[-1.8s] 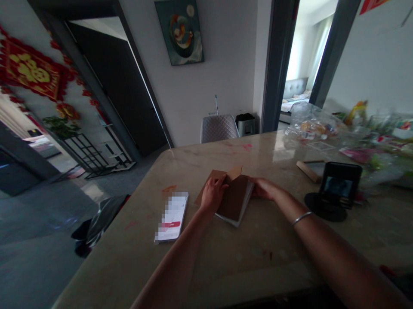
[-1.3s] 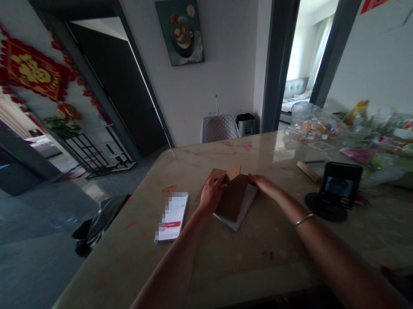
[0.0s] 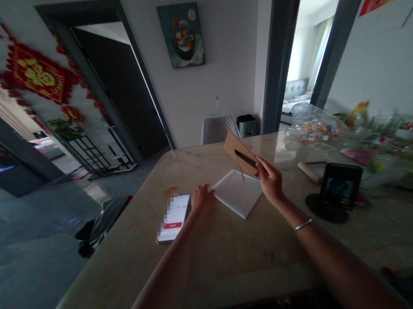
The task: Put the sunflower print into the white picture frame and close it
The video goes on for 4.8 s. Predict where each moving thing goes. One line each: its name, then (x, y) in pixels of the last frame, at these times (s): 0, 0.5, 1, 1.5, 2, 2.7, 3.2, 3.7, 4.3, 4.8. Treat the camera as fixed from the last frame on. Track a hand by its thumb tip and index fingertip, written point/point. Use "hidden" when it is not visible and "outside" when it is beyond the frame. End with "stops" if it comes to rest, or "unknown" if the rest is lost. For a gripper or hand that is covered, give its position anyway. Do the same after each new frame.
brown backing board with stand: (241, 154) (261, 168) (262, 172) stops
left hand: (213, 190)/(210, 186) (205, 193)/(206, 187) (207, 189)/(206, 184) (210, 192)/(212, 183) (211, 186)/(212, 183) (212, 189)/(218, 182) stops
right hand: (256, 166)/(252, 158) (259, 175)/(252, 170) (256, 182)/(257, 187) (248, 187)/(245, 182) (248, 183)/(243, 180) (239, 188)/(237, 187) (240, 188)/(237, 188) (240, 188)/(237, 189) (238, 188)/(235, 189) (223, 205)/(220, 186)

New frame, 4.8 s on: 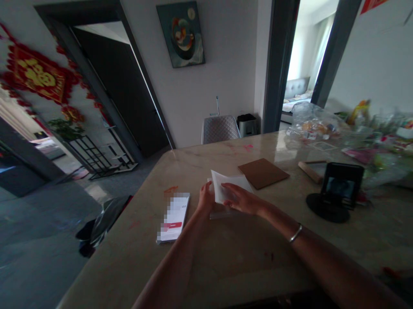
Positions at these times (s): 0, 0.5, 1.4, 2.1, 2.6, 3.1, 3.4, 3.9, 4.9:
sunflower print: (231, 188) (231, 187) (231, 185) (233, 183) (243, 171) (246, 166) (243, 185) (250, 177) (241, 185)
right hand: (223, 205)/(220, 186) (226, 199)/(219, 192) (231, 191)/(231, 194) (228, 197)/(233, 202) (251, 167)/(247, 172) (269, 161)/(264, 162) (257, 173)/(258, 172) (268, 171)/(269, 167) (257, 179)/(253, 178)

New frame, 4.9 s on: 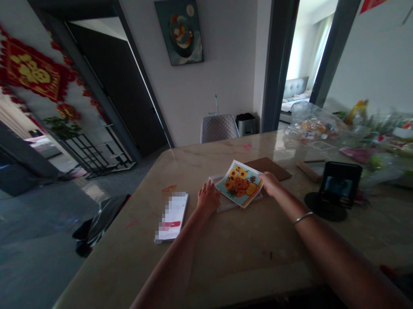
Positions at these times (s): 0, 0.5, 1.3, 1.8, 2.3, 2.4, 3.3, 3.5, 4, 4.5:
sunflower print: (240, 184) (234, 184) (224, 184) (225, 187) (225, 184) (225, 183) (230, 185) (229, 183) (230, 186) (230, 188)
left hand: (218, 192)/(214, 184) (213, 188)/(210, 180) (211, 184)/(210, 183) (211, 190)/(210, 186) unknown

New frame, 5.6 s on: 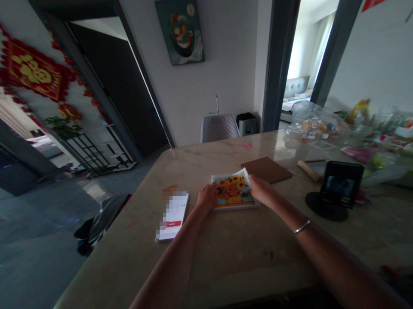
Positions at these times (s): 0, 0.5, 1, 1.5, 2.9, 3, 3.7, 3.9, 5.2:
brown backing board with stand: (266, 170) (266, 170) (266, 170) (266, 170) (266, 170) (266, 170) (266, 170) (267, 170) (256, 152)
left hand: (217, 192)/(220, 185) (217, 192)/(220, 184) (214, 193)/(218, 187) (212, 198)/(219, 191) (226, 214)/(219, 186) (226, 212)/(219, 186) (214, 191)/(212, 183) (210, 192)/(211, 184) (209, 191)/(210, 185)
right hand: (250, 191)/(247, 182) (250, 191)/(248, 185) (250, 187)/(245, 182) (252, 185)/(249, 185) (252, 208)/(241, 183) (250, 203)/(242, 182) (255, 183)/(259, 173) (256, 182)/(257, 178) (276, 165)/(271, 154)

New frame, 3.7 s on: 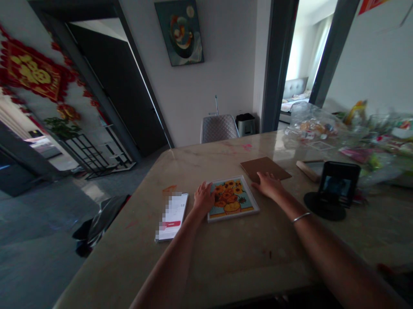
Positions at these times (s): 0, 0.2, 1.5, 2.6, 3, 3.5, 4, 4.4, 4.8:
brown backing board with stand: (266, 170) (266, 170) (255, 152) (231, 186) (233, 193) stops
sunflower print: (231, 197) (231, 196) (230, 193) (233, 206) hidden hidden hidden hidden hidden
right hand: (253, 183)/(258, 174) (255, 182)/(256, 179) (274, 165)/(270, 155) (252, 180)/(251, 179) (247, 185)/(247, 183) (247, 184)/(245, 182) (247, 186)/(245, 183) stops

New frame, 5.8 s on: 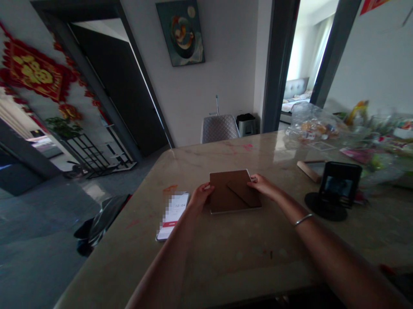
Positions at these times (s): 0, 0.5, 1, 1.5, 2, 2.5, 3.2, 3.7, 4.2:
brown backing board with stand: (234, 190) (232, 189) (234, 188) (226, 179) (228, 176) (231, 191) (237, 218) (238, 217) (235, 191)
white picture frame: (234, 191) (232, 190) (234, 188) (226, 180) (228, 176) (231, 192) (237, 220) (238, 218) (235, 192)
left hand: (215, 186)/(215, 182) (215, 188)/(215, 189) (219, 190)/(220, 191) (215, 189)/(214, 189) (220, 197)/(217, 186) (217, 185)/(215, 187) (221, 188)/(219, 191) (222, 188)/(219, 190) (221, 187)/(221, 183)
right hand: (247, 184)/(247, 179) (246, 182)/(246, 179) (247, 179)/(248, 178) (244, 186)/(241, 183) (245, 183)/(244, 181) (244, 178)/(242, 181) (235, 188)/(236, 189) (236, 183)/(239, 186) (247, 175)/(248, 172)

